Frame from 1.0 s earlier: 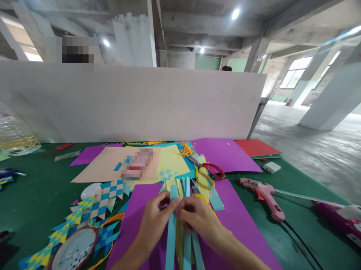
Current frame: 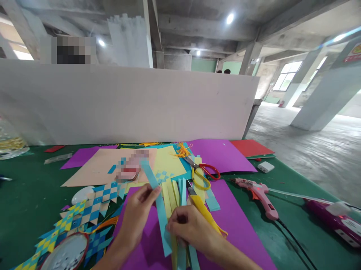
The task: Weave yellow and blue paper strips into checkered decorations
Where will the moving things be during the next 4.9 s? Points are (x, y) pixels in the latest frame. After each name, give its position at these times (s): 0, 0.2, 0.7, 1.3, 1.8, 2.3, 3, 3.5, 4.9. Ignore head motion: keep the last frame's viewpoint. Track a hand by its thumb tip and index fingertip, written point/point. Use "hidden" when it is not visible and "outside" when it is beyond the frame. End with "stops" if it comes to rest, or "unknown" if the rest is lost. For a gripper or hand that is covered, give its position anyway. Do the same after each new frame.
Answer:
light blue paper strip: (159, 204) (162, 196) (158, 186) (167, 191) (187, 200) (185, 195) (172, 219) (182, 246) (166, 211)
bundle of yellow and blue paper strips: (179, 210) (179, 210) (179, 210) (179, 210) (179, 210) (179, 210) (179, 210) (178, 220) (141, 218)
left hand: (163, 189)/(160, 197) (166, 189)/(162, 198) (172, 197)/(170, 204) (176, 204)/(171, 201) (189, 229)/(181, 234) (168, 191)/(168, 203) (173, 202)/(166, 198) (186, 228)/(193, 218) (171, 243)/(175, 234)
right hand: (170, 225)/(172, 228) (171, 222)/(173, 226) (174, 219)/(176, 224) (176, 205)/(179, 212) (189, 190)/(195, 196) (185, 198)/(192, 205) (200, 191)/(206, 193) (202, 213)/(205, 209) (205, 206)/(209, 202)

